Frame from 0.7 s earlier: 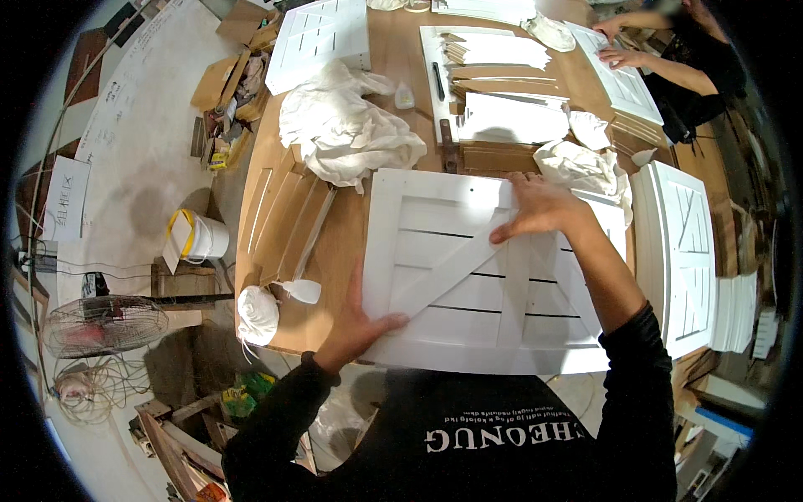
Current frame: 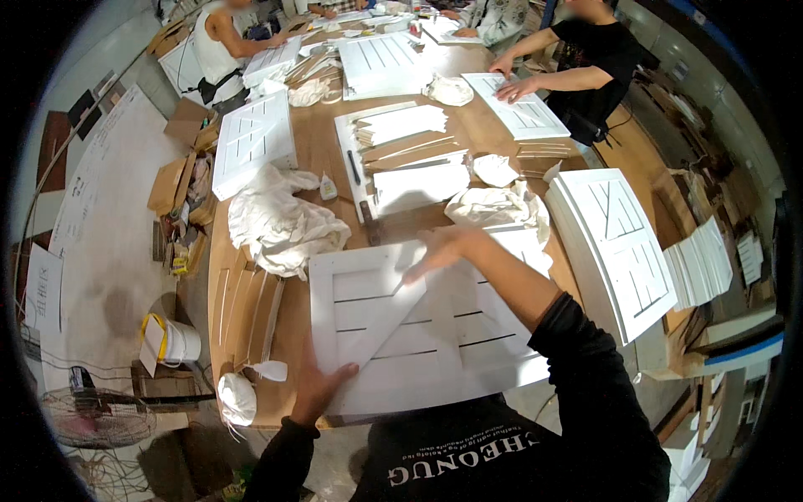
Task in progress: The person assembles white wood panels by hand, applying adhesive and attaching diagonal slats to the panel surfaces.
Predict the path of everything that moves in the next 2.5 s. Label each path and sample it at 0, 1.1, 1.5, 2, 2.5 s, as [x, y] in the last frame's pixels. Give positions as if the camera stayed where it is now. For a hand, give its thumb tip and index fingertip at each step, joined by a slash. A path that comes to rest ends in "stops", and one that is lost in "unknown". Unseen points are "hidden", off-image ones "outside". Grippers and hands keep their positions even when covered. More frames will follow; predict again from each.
left hand: [358, 370]/[319, 323] [354, 368]/[332, 339] [352, 366]/[319, 312] [357, 357]/[320, 303] [351, 361]/[314, 311]
right hand: [412, 288]/[424, 238] [417, 283]/[429, 257] [401, 278]/[401, 244] [391, 281]/[397, 255] [390, 283]/[391, 255]

